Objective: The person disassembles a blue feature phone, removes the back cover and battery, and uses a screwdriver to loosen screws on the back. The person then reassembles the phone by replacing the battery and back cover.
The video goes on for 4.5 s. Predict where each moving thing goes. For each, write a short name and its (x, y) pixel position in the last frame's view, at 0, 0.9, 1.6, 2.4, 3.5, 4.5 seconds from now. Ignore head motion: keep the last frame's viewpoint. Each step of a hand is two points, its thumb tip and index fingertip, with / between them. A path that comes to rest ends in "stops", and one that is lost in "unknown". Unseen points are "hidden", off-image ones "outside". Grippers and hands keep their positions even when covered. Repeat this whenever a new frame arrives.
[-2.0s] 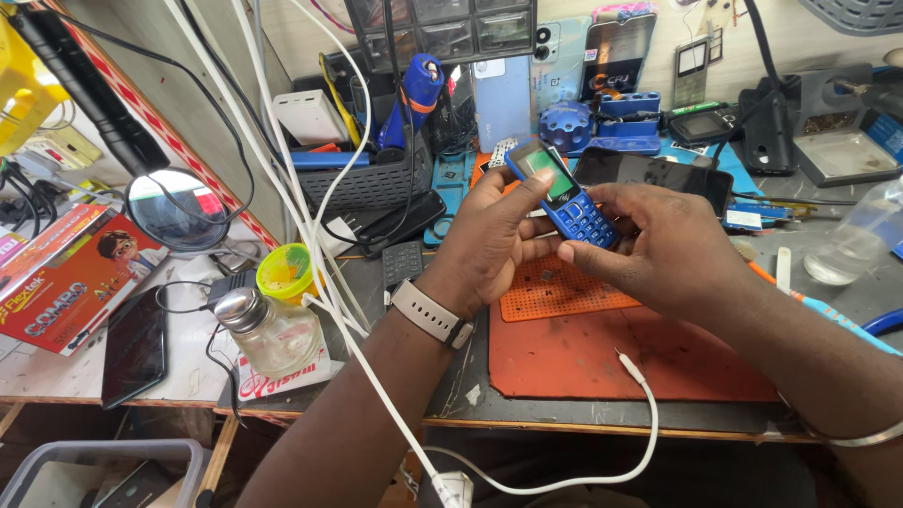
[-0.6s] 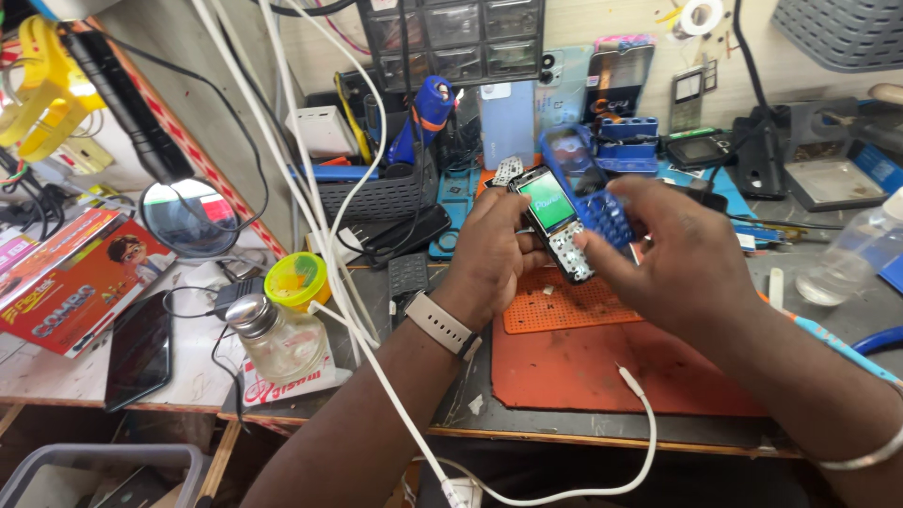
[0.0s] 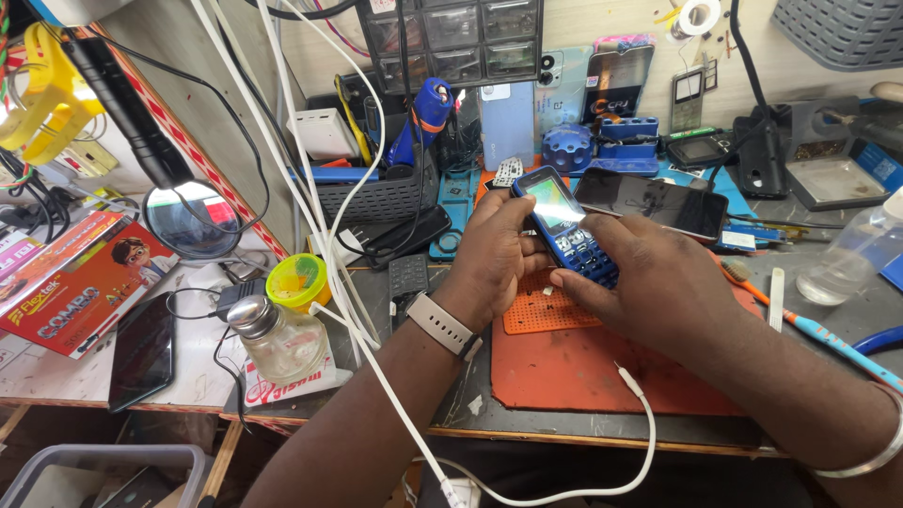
feature phone body with screen: (563, 226) (542, 223) (531, 219) (547, 211) (555, 211) (565, 218)
blue phone front cover with keypad: (566, 226) (550, 221) (560, 203) (552, 206) (557, 208) (565, 218)
left hand: (527, 197)/(535, 194) (471, 173)/(506, 185) (460, 164)/(509, 183) (469, 162)/(530, 184) (497, 177)/(515, 179) (540, 193)/(554, 177)
right hand: (560, 282)/(586, 221) (560, 271)/(589, 204) (569, 252)/(605, 198) (565, 263)/(603, 202) (560, 271)/(595, 216) (570, 252)/(604, 208)

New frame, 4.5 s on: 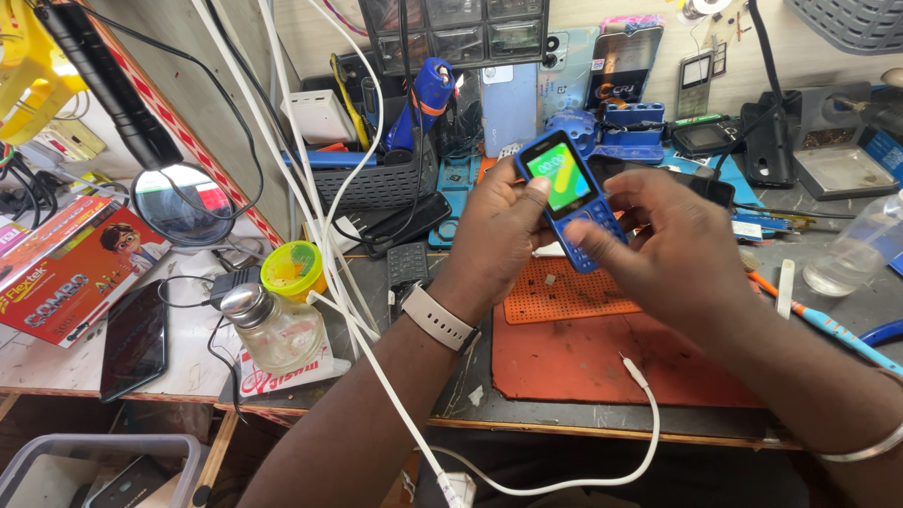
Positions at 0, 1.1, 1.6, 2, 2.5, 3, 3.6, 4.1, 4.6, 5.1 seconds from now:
feature phone body with screen: (571, 202) (606, 237) (609, 258) (598, 273) (608, 243) (600, 199) (586, 180) (584, 176) (584, 170) (587, 177)
blue phone front cover with keypad: (571, 202) (606, 242) (608, 262) (597, 278) (608, 246) (600, 200) (586, 181) (584, 177) (584, 171) (587, 180)
left hand: (546, 176)/(560, 160) (586, 208)/(593, 222) (597, 224)/(598, 235) (582, 196)/(586, 223) (588, 213)/(592, 235) (579, 200)/(581, 229) (569, 215)/(579, 207) (565, 217)/(575, 202) (565, 217)/(574, 192) (568, 207)/(576, 215)
right hand: (577, 237)/(612, 192) (638, 191)/(617, 201) (647, 180)/(623, 199) (619, 203)/(610, 233) (644, 164)/(621, 208) (638, 190)/(618, 208) (613, 239)/(590, 213) (610, 239)/(588, 215) (611, 227)/(590, 209) (629, 204)/(601, 213)

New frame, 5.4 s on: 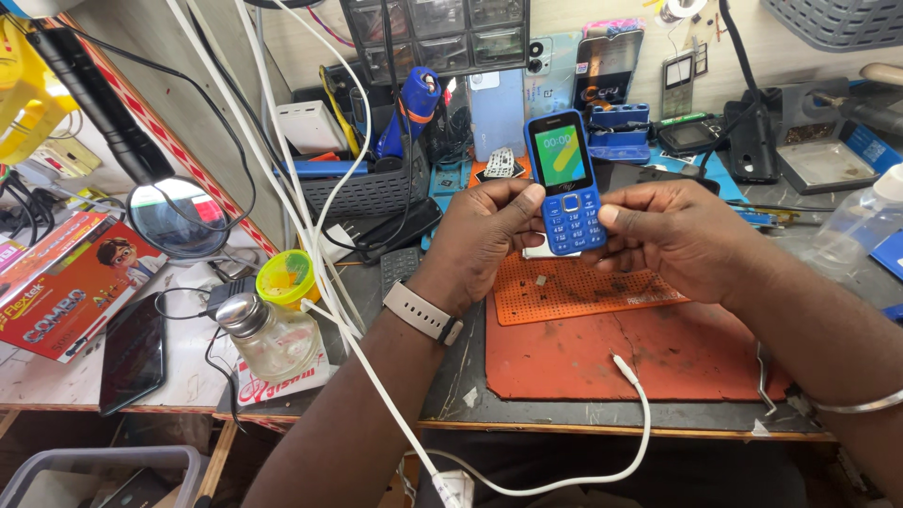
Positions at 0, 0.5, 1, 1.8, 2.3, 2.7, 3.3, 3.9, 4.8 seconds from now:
feature phone body with screen: (566, 186) (572, 191) (578, 225) (570, 221) (521, 206) (520, 206) (524, 200) (530, 201) (564, 225)
blue phone front cover with keypad: (566, 188) (572, 194) (578, 228) (570, 222) (521, 208) (520, 207) (524, 201) (530, 202) (565, 226)
left hand: (536, 191)/(550, 195) (537, 185)/(552, 196) (553, 200)/(560, 212) (548, 190)/(567, 202) (506, 167)/(516, 175) (522, 170)/(519, 178) (504, 168)/(518, 173) (511, 169)/(527, 173) (608, 262)/(564, 188)
right hand: (607, 208)/(579, 220) (611, 209)/(583, 208) (612, 208)/(587, 212) (608, 202)/(586, 207) (572, 239)/(546, 223) (572, 239)/(542, 220) (579, 234)/(548, 219) (575, 229)/(551, 226) (593, 214)/(578, 217)

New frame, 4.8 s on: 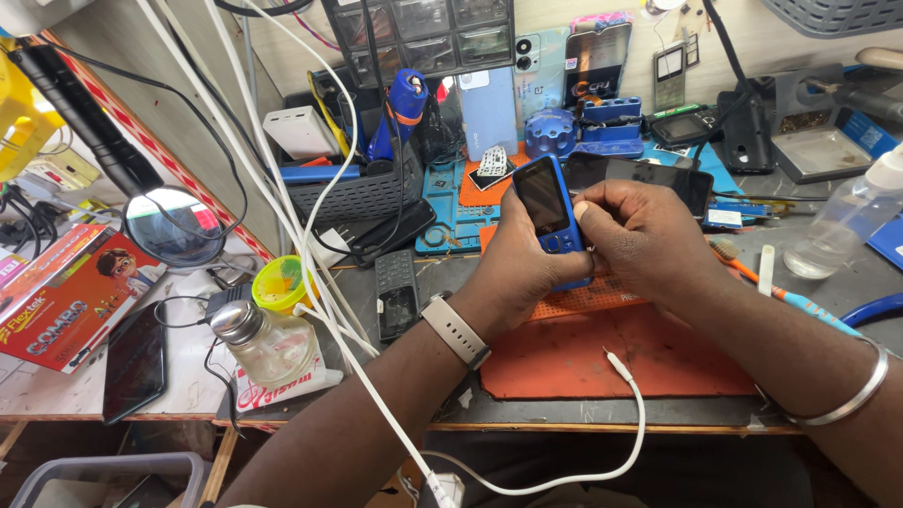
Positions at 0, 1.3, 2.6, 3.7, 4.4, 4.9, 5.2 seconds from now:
feature phone body with screen: (552, 226) (557, 261) (562, 238) (615, 210) (626, 196) (627, 202) (622, 204)
blue phone front cover with keypad: (553, 227) (557, 261) (562, 238) (509, 184) (533, 242) stops
left hand: (596, 262)/(551, 188) (564, 301)/(553, 172) (590, 309)/(550, 153) (536, 216)/(490, 150) (557, 314)/(528, 196) (557, 311)/(526, 188) (551, 309)/(521, 189)
right hand: (580, 214)/(566, 217) (597, 211)/(578, 216) (580, 220)/(578, 227) (635, 158)/(582, 187) (625, 181)/(599, 178) (669, 117)/(585, 177) (615, 184)/(589, 180)

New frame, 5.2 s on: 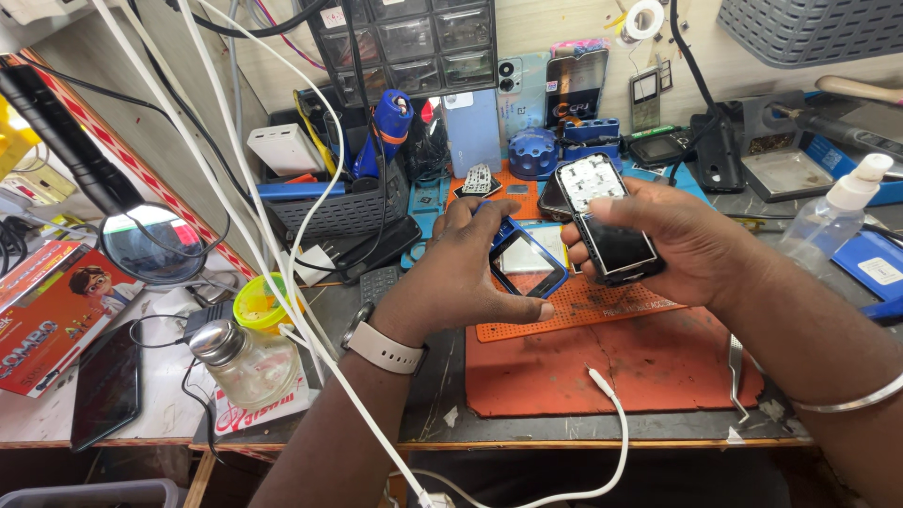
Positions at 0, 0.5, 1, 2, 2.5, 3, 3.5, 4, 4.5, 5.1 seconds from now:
feature phone body with screen: (607, 219) (588, 250) (567, 257) (565, 246) (572, 249) (581, 263) (558, 236) (545, 203) stops
blue phone front cover with keypad: (518, 253) (540, 232) (565, 254) (565, 245) (571, 247) (579, 260) (558, 233) (544, 199) (547, 194) (547, 204)
left hand: (538, 321)/(509, 203) (571, 316)/(541, 173) (588, 338)/(572, 199) (522, 208)/(535, 211) (526, 209)/(538, 213) (540, 215)/(551, 229) (532, 223)/(542, 230) (528, 222)/(536, 232) (533, 246)/(539, 243) (526, 219)/(517, 190)
right hand: (599, 200)/(574, 195) (621, 163)/(541, 231) (621, 163)/(525, 240) (559, 239)/(534, 230) (585, 198)/(554, 227) (597, 189)/(569, 209) (585, 219)/(564, 223) (574, 248)/(555, 246) (569, 266)/(550, 246) (603, 209)/(596, 181)

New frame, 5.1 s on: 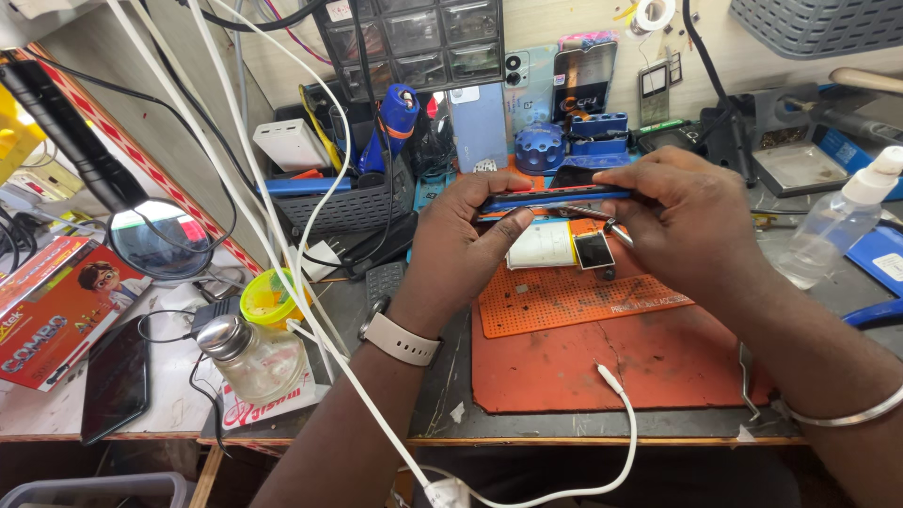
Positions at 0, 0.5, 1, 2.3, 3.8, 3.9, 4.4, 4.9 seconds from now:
feature phone body with screen: (553, 196) (551, 210) (543, 213) (549, 206) (589, 204) (588, 210) (563, 218) (554, 213)
blue phone front cover with keypad: (553, 202) (551, 213) (543, 209) (549, 209) (586, 207) (585, 213) (561, 220) (554, 217)
left hand: (532, 217)/(523, 188) (538, 220)/(533, 199) (522, 205)/(529, 203) (544, 228)/(540, 195) (579, 282)/(551, 203) (554, 216)/(560, 199) (537, 210)/(546, 218) (543, 237)/(541, 234)
right hand: (609, 206)/(602, 178) (599, 225)/(592, 195) (605, 222)/(588, 200) (582, 225)/(589, 186) (618, 185)/(606, 155) (611, 191)/(595, 166) (591, 202)/(579, 198) (571, 246)/(556, 227)

